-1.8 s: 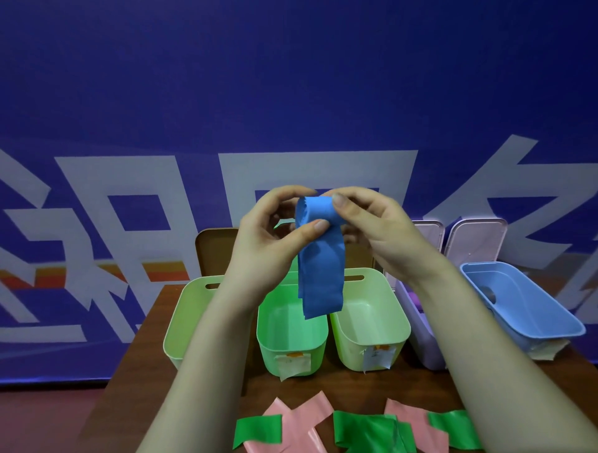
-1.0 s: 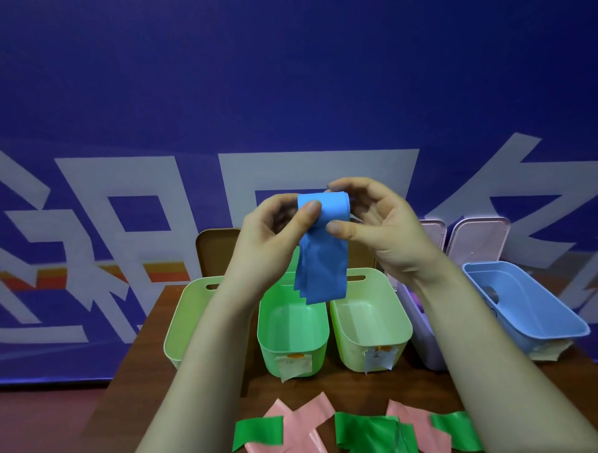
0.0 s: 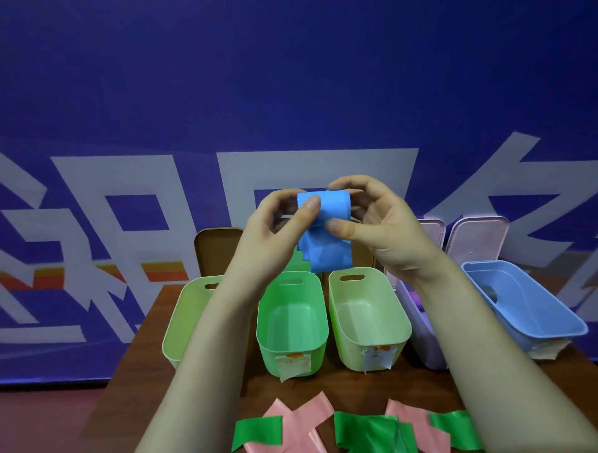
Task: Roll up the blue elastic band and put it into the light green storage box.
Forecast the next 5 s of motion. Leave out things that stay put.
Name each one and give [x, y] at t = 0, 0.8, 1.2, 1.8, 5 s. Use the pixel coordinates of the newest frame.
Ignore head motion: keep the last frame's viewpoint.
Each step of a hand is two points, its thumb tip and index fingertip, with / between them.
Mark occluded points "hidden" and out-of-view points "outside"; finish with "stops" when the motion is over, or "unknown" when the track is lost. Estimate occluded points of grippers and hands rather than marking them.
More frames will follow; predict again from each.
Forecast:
blue elastic band: [325, 229] [313, 216] [315, 218] [341, 243] [356, 300]
left hand: [315, 201]/[314, 194] [320, 229]/[306, 193] [307, 220]/[306, 198] [337, 251]/[331, 229] [345, 275]/[350, 288]
right hand: [327, 228]/[330, 191] [332, 202]/[317, 203] [326, 233]/[323, 201] [349, 256]/[346, 233] [367, 270]/[361, 285]

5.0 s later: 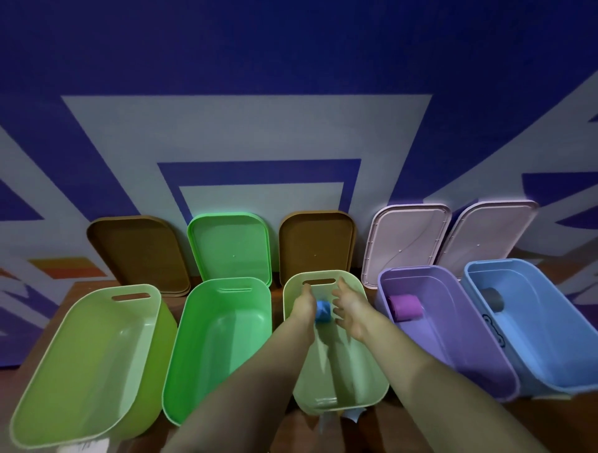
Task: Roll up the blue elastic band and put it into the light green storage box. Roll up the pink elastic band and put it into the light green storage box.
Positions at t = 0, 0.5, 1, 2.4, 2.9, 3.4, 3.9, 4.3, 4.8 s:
left hand: [307, 284]/[315, 297] [283, 323]/[280, 307] outside outside outside outside outside outside outside
right hand: [337, 277]/[330, 291] [321, 318]/[314, 317] outside outside/[250, 448] outside outside outside outside outside

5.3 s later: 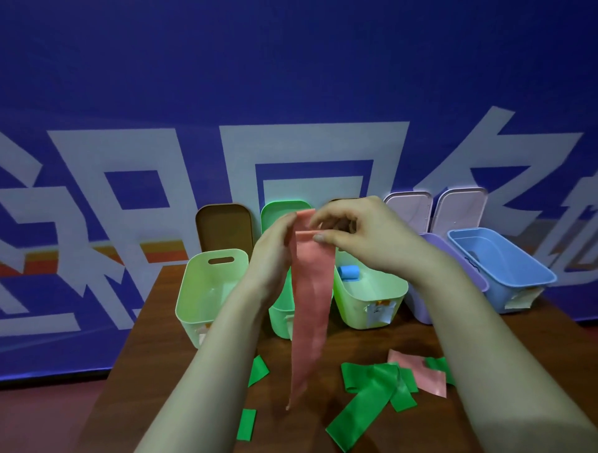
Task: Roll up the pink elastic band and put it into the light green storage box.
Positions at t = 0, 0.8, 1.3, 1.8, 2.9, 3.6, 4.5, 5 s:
pink elastic band: [303, 222] [321, 286] [330, 283] [348, 290] [394, 273] [372, 266] [350, 257] [363, 248]
pink elastic band: [310, 313] [322, 295] [332, 286] [355, 289] [414, 265] [388, 260] [364, 251] [381, 240]
pink elastic band: [420, 373] [420, 373] [420, 373] [420, 373] [420, 373] [434, 314] [405, 261] [393, 273]
left hand: [299, 213]/[324, 215] [302, 205]/[334, 214] [313, 207]/[357, 220] [360, 248]/[377, 233] [398, 223]/[413, 225] [370, 215]/[388, 216] [348, 195]/[369, 198] [363, 177]/[391, 194]
right hand: [313, 235]/[308, 230] [318, 217]/[323, 215] [329, 217]/[336, 207] [350, 226]/[348, 222] [450, 379]/[455, 376] [412, 275]/[411, 276] [399, 216]/[394, 213] [389, 199]/[388, 199]

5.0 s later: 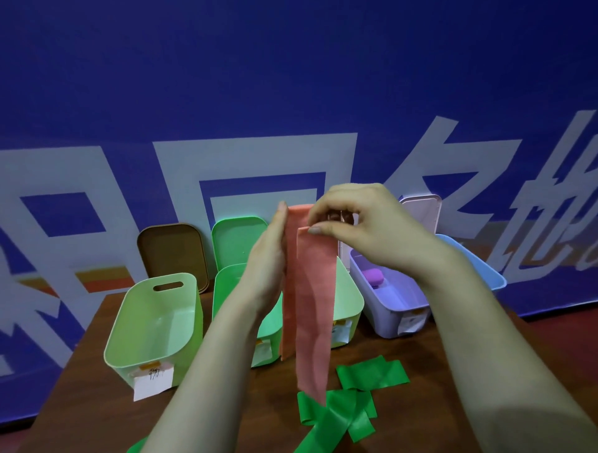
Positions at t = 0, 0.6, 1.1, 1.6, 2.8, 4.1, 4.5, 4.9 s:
pink elastic band: [291, 280] [297, 286] [309, 298] [312, 294] [312, 274] [317, 296] [317, 280] [310, 290]
pink elastic band: [292, 280] [299, 286] [309, 298] [312, 294] [312, 274] [317, 296] [317, 280] [310, 290]
pink elastic band: [315, 313] [309, 288] [312, 301] [312, 294] [311, 274] [317, 296] [316, 280] [310, 290]
left hand: [285, 202]/[320, 218] [289, 206]/[343, 225] [290, 209]/[345, 233] [275, 213]/[334, 233] [309, 232]/[312, 222] [297, 215]/[294, 210] [303, 210]/[301, 212] [300, 209]/[303, 215]
right hand: [310, 228]/[310, 227] [304, 214]/[312, 215] [306, 214]/[314, 208] [311, 214]/[307, 215] [312, 211]/[309, 211] [318, 222]/[315, 206] [316, 221]/[313, 210] [322, 226]/[311, 207]

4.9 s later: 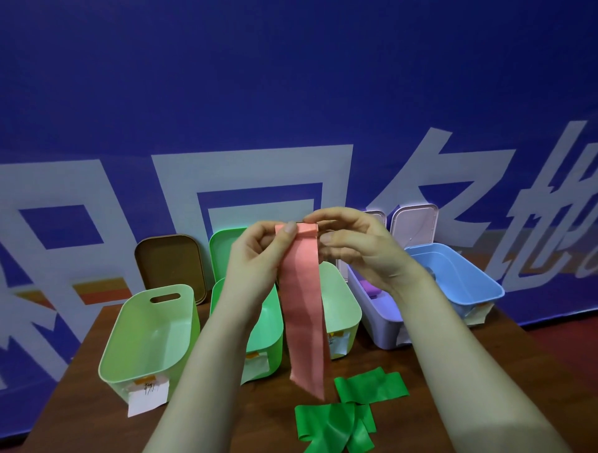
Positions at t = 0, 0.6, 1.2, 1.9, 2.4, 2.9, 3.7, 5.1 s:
pink elastic band: [304, 304] [311, 299] [311, 291] [288, 300] [241, 301] [209, 313] [218, 304] [205, 281]
pink elastic band: [304, 304] [311, 299] [311, 291] [288, 300] [241, 301] [209, 313] [218, 304] [205, 281]
pink elastic band: [304, 304] [311, 299] [311, 291] [288, 300] [241, 301] [209, 313] [218, 304] [205, 281]
left hand: [293, 223]/[297, 228] [302, 233]/[305, 231] [302, 226]/[309, 231] [282, 240]/[281, 226] [226, 230]/[228, 222] [201, 244]/[211, 245] [205, 262]/[200, 234] [188, 235]/[207, 235]
right hand: [316, 239]/[305, 220] [313, 238]/[307, 226] [317, 242]/[310, 223] [287, 226]/[279, 227] [247, 248]/[244, 227] [223, 264]/[215, 246] [211, 247]/[208, 235] [217, 259]/[209, 233]

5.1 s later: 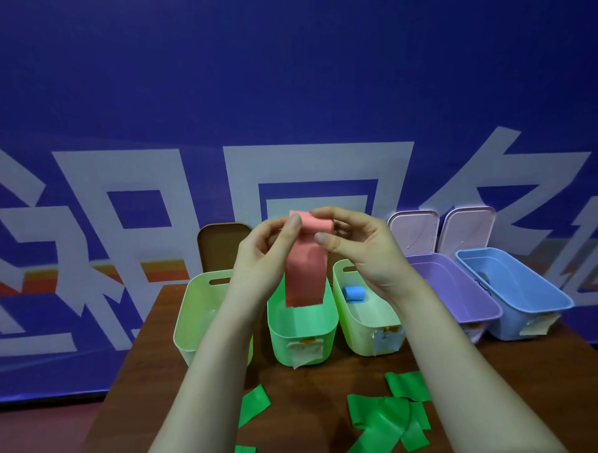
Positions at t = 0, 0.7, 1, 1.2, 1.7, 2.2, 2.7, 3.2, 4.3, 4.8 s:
pink elastic band: [306, 259] [304, 261] [304, 243] [303, 247] [299, 252] [305, 245] [306, 232] [297, 234] [301, 245] [276, 255]
pink elastic band: [306, 259] [304, 261] [304, 243] [303, 247] [299, 252] [305, 245] [306, 232] [297, 234] [301, 245] [276, 255]
pink elastic band: [306, 259] [304, 261] [304, 243] [303, 247] [299, 252] [305, 245] [306, 232] [297, 234] [301, 245] [276, 255]
left hand: [300, 215]/[306, 218] [305, 229]/[300, 207] [294, 227]/[287, 197] [287, 207]/[294, 213] [290, 221]/[288, 213] [304, 243]/[291, 207] [292, 213]/[296, 215] [298, 232]/[283, 211] [299, 253]/[287, 241] [272, 262]/[265, 256]
right hand: [316, 240]/[313, 214] [311, 213]/[299, 217] [308, 229]/[309, 206] [303, 235]/[307, 206] [296, 225]/[293, 211] [308, 225]/[307, 210] [310, 246]/[309, 210] [302, 227]/[298, 221] [309, 252]/[307, 238] [281, 260]/[281, 253]

